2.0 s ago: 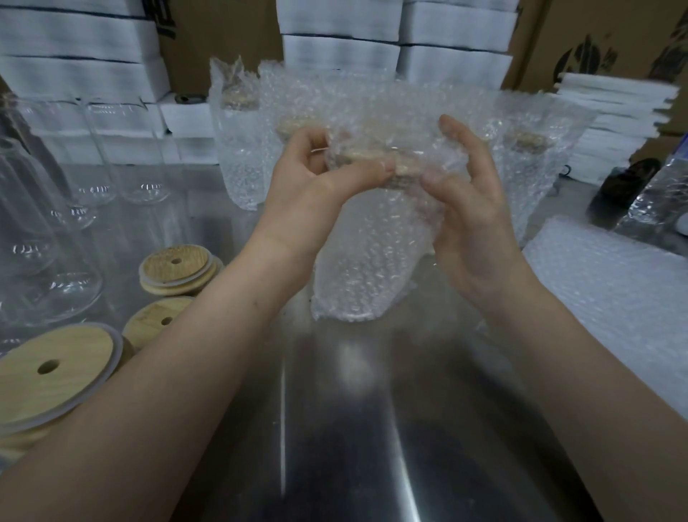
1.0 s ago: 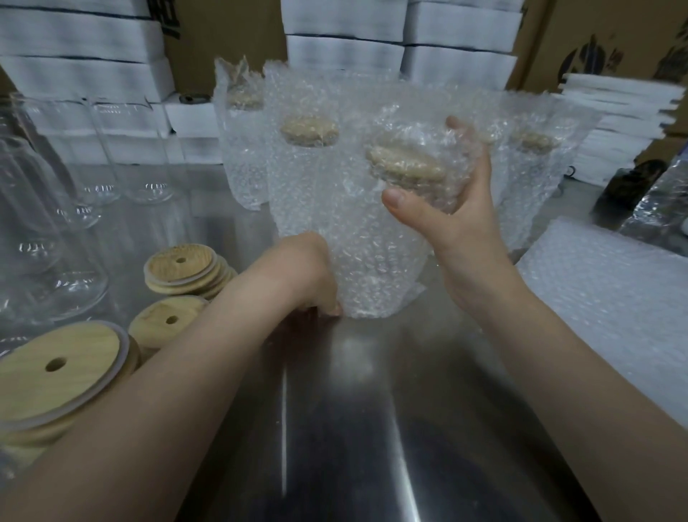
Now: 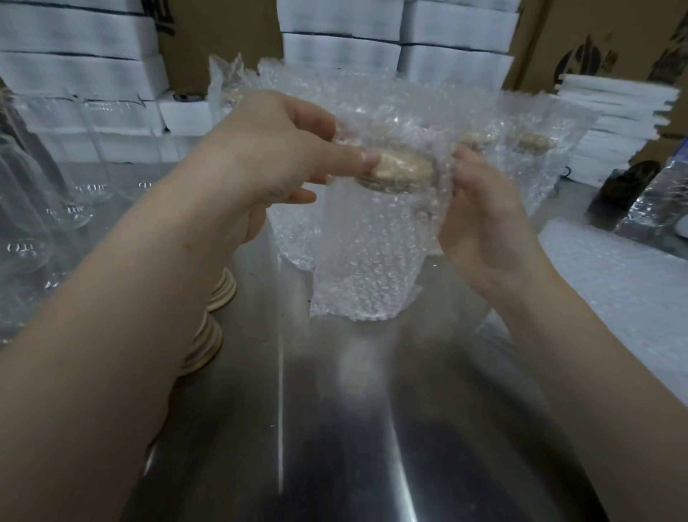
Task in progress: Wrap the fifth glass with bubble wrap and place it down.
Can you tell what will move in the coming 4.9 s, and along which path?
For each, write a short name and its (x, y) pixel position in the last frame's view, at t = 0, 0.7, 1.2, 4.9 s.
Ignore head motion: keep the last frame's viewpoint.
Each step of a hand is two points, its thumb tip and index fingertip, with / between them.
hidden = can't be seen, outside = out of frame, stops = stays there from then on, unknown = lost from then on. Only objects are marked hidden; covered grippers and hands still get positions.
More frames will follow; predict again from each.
bubble-wrapped glass with wooden lid: (378, 231) (375, 235) (374, 232) (235, 176)
left hand: (389, 160)/(350, 134) (321, 169)/(352, 138) (316, 181)/(336, 151) unknown
right hand: (435, 162)/(415, 145) (436, 166)/(444, 143) (438, 183)/(443, 170) (220, 141)/(246, 104)

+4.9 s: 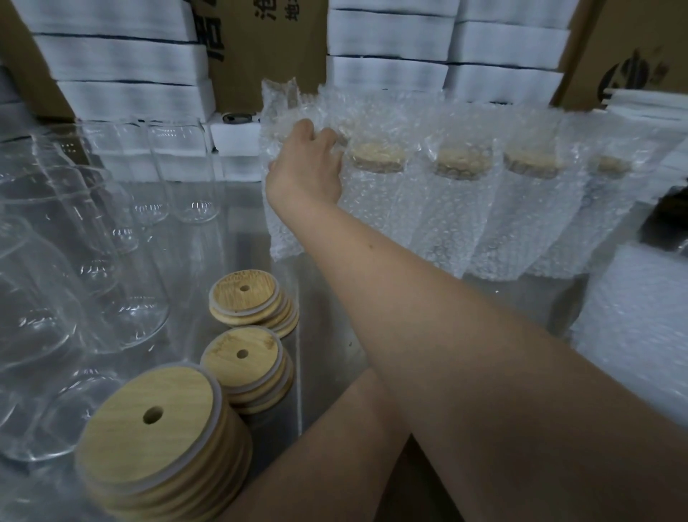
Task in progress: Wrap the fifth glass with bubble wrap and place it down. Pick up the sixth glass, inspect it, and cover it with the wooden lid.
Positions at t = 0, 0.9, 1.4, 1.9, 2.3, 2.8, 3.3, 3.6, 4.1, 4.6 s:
bubble-wrapped glass with wooden lid: (295, 199) (297, 185) stops
clear drinking glass: (99, 262) (99, 262) (212, 226) (370, 177) (481, 276) (473, 279) (465, 271) (457, 281) stops

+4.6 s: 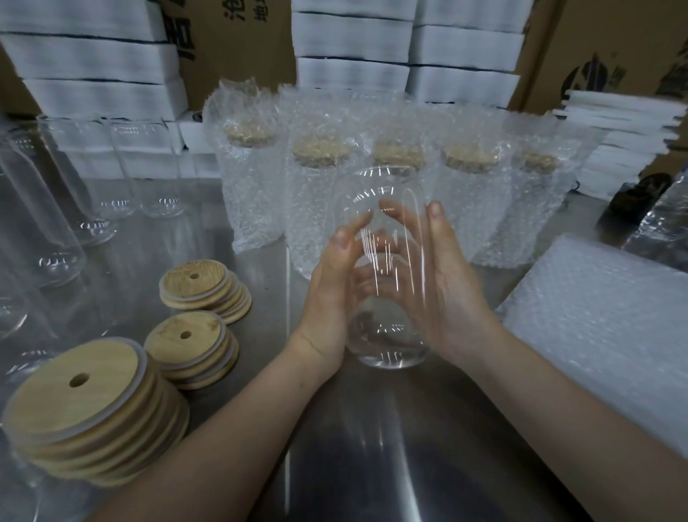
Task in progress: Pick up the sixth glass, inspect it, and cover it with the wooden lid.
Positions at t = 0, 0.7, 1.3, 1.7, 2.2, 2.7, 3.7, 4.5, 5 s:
clear drinking glass: (387, 267) (386, 265) (399, 266) (401, 257) (385, 271) (392, 275) (381, 266) (368, 272) (362, 268)
left hand: (353, 220)/(374, 214) (425, 271)/(367, 216) (397, 257)/(401, 234) (358, 226)/(360, 198) (402, 245)/(359, 206) (332, 221)/(378, 219) (339, 232)/(367, 220) (301, 216)/(360, 216) (309, 232)/(360, 239)
right hand: (429, 205)/(371, 205) (433, 208)/(392, 203) (415, 221)/(385, 238) (444, 192)/(373, 213) (409, 201)/(376, 211) (439, 195)/(389, 227) (353, 251)/(406, 187) (372, 249)/(383, 201) (345, 265)/(388, 196)

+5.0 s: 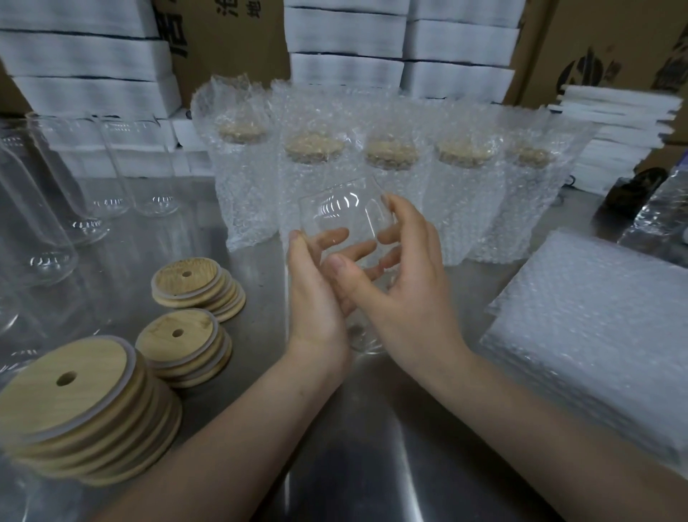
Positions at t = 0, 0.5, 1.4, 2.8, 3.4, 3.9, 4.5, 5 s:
clear drinking glass: (355, 264) (349, 273) (338, 270) (331, 269) (338, 274) (366, 252) (387, 251) (384, 238)
left hand: (301, 229)/(353, 235) (290, 217)/(366, 227) (303, 238)/(339, 245) (285, 225)/(331, 231) (304, 210)/(327, 235) (327, 220)/(349, 207) (399, 242)/(349, 184) (431, 285)/(367, 176)
right hand: (336, 260)/(381, 192) (357, 232)/(360, 206) (315, 278)/(355, 204) (297, 307)/(354, 204) (326, 289)/(342, 204) (366, 243)/(376, 202) (410, 193)/(398, 182) (406, 213)/(406, 181)

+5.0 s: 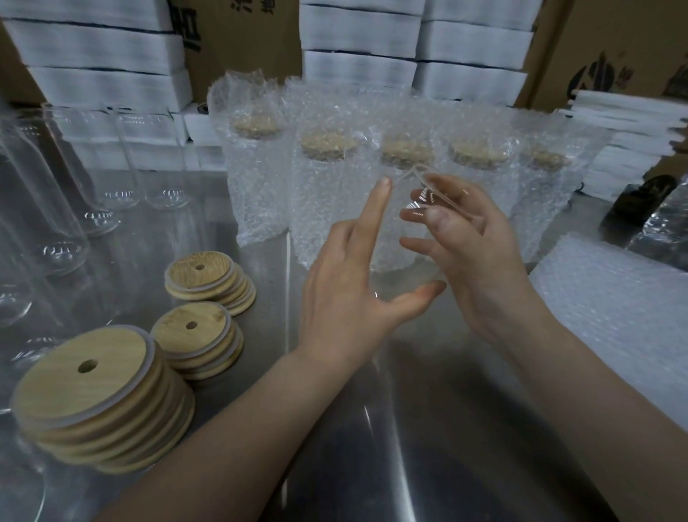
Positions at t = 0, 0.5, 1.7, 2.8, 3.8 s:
clear drinking glass: (400, 237) (392, 243) (373, 225) (386, 241) (336, 251)
left hand: (445, 285)/(386, 174) (396, 286)/(374, 199) (407, 262)/(333, 195) (405, 280)/(368, 197) (285, 215)/(350, 239)
right hand: (425, 212)/(423, 180) (419, 208)/(427, 202) (429, 200)/(398, 173) (442, 192)/(438, 202) (341, 290)/(368, 228)

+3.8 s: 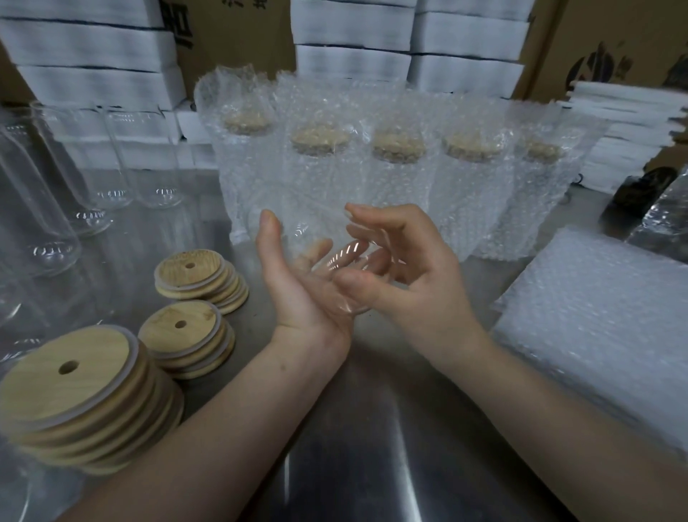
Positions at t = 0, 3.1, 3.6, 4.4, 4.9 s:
clear drinking glass: (326, 248) (371, 246) (345, 241) (306, 233) (308, 234)
small round wooden lid with hole: (181, 325) hidden hidden (398, 232) (400, 245)
left hand: (274, 212)/(342, 235) (405, 252)/(337, 200) unknown

